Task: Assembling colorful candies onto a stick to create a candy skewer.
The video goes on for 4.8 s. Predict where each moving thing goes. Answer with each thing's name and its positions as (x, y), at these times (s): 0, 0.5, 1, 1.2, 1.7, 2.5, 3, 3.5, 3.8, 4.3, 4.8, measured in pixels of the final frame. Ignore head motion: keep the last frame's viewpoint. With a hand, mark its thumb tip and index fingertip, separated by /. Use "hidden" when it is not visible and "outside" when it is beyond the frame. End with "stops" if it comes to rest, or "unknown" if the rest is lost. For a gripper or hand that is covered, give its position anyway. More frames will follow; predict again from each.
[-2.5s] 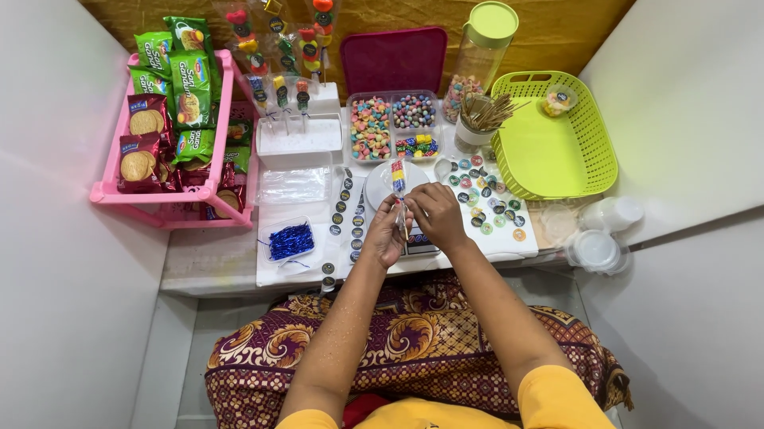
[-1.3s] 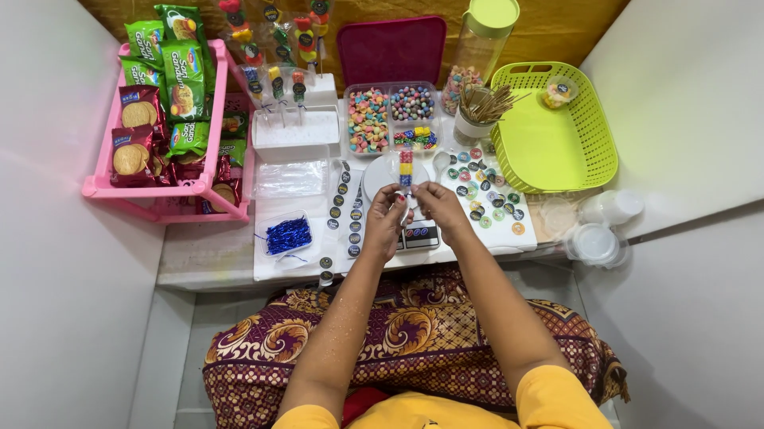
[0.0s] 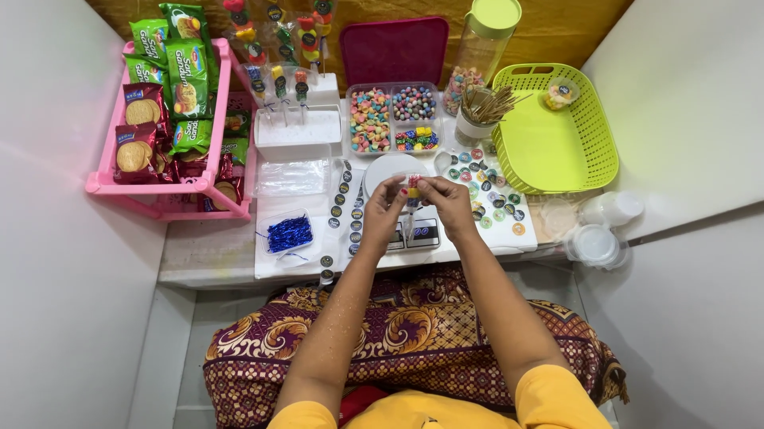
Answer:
wrapped candy skewer: (413, 198) (411, 203) (413, 206) (411, 204) (414, 206) (412, 197) (410, 197) (390, 185) stops
left hand: (407, 188)/(405, 177) (410, 194)/(404, 184) (389, 185)/(394, 183) (415, 203)/(408, 191) (421, 211)/(414, 198) (413, 216)/(404, 195) (407, 222)/(404, 214) (389, 208)/(386, 208) (392, 207)/(386, 207) (353, 213)/(352, 204) (354, 218)/(354, 204)
right hand: (417, 182)/(417, 179) (418, 182)/(414, 176) (417, 182)/(417, 180) (419, 180)/(417, 176) (404, 191)/(405, 188) (411, 184)/(415, 180) (417, 182)/(418, 177) (423, 205)/(426, 191) (433, 204)/(435, 195) (437, 207)/(435, 197) (420, 217)/(433, 189)

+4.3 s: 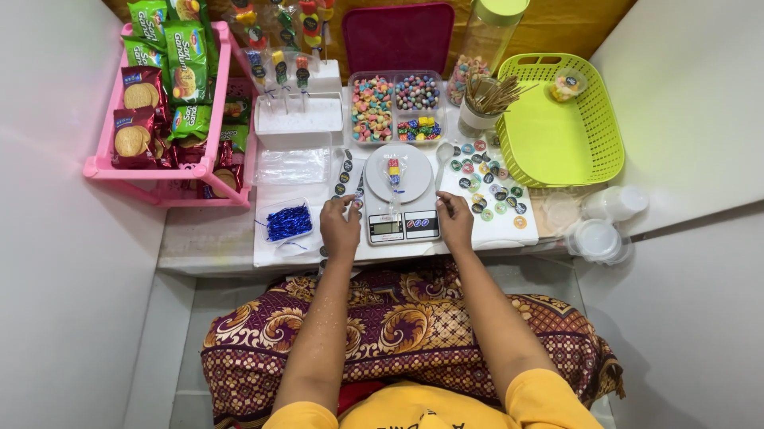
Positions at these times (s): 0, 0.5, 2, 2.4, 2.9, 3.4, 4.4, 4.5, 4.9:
left hand: (354, 208)/(353, 198) (354, 213)/(355, 199) (406, 232)/(369, 188) (365, 221)/(369, 200) (343, 202)/(349, 193) (334, 214)/(337, 206) (328, 214)/(333, 208) (335, 219)/(341, 215) (339, 223)/(337, 216)
right hand: (439, 204)/(437, 193) (422, 213)/(435, 186) (412, 225)/(438, 185) (412, 225)/(436, 187) (413, 225)/(436, 187) (431, 215)/(437, 193) (334, 252)/(336, 245) (337, 249)/(341, 248) (337, 253)/(342, 257)

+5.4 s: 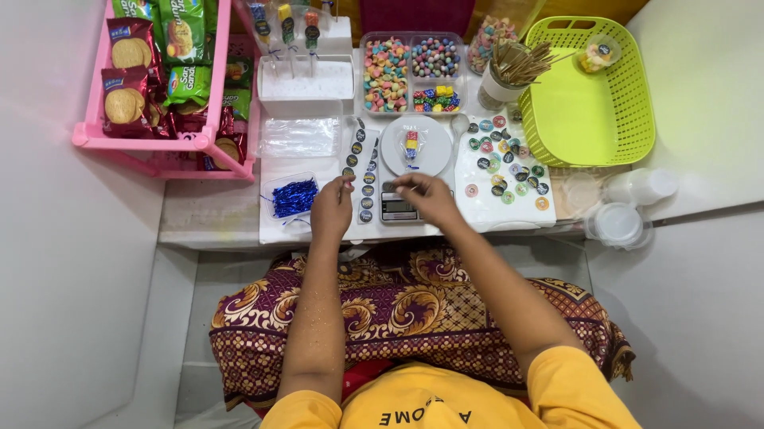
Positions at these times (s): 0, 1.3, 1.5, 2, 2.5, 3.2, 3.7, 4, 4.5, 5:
wrapped candy skewer: (411, 149) (409, 153) (409, 152) (410, 149) (413, 148) (409, 147) (409, 147) (409, 147) (407, 146) (416, 122)
round black sticker: (389, 186) hidden hidden (410, 139) (413, 138) (410, 141) (410, 141) (410, 141) (408, 140) (417, 116)
left hand: (346, 186)/(354, 180) (405, 201)/(395, 194) (403, 200)/(396, 193) (405, 204)/(401, 205) (405, 203)/(401, 205) (375, 187)/(380, 187) (380, 188)/(381, 182) (376, 187)/(379, 182) (379, 186)/(376, 177) (381, 184)/(376, 175)
right hand: (400, 192)/(395, 185) (418, 132)/(407, 129) (415, 131)/(407, 127) (425, 136)/(410, 133) (436, 140)/(412, 137) (428, 192)/(430, 190) (428, 202)/(427, 201) (428, 201)/(427, 199) (399, 167)/(411, 181) (399, 145)/(406, 146)

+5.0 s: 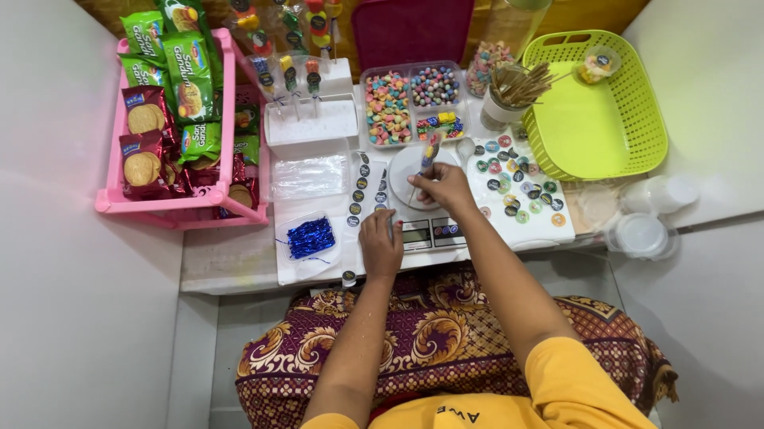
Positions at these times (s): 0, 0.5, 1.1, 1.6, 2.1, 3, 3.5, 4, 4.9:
wrapped candy skewer: (429, 157) (375, 98) (340, 79) (332, 82) stops
round black sticker: (429, 151) (386, 115) (338, 74) (331, 79) stops
small clear plastic cup: hidden hidden hidden hidden hidden (675, 198) (703, 194) (546, 193) (427, 204)
left hand: (400, 220)/(394, 212) (401, 224)/(396, 213) (408, 223)/(396, 210) (406, 225)/(397, 210) (410, 227)/(394, 208) (414, 228)/(405, 213) (412, 229)/(405, 215) (422, 236)/(402, 210) (398, 228)/(396, 214)
right hand: (414, 181)/(420, 181) (358, 108)/(361, 104) (328, 101)/(335, 104) (328, 109)/(335, 110) (352, 122)/(362, 99) (661, 193)/(694, 193) (692, 198)/(721, 180) (550, 204)/(567, 169) (444, 224)/(442, 207)

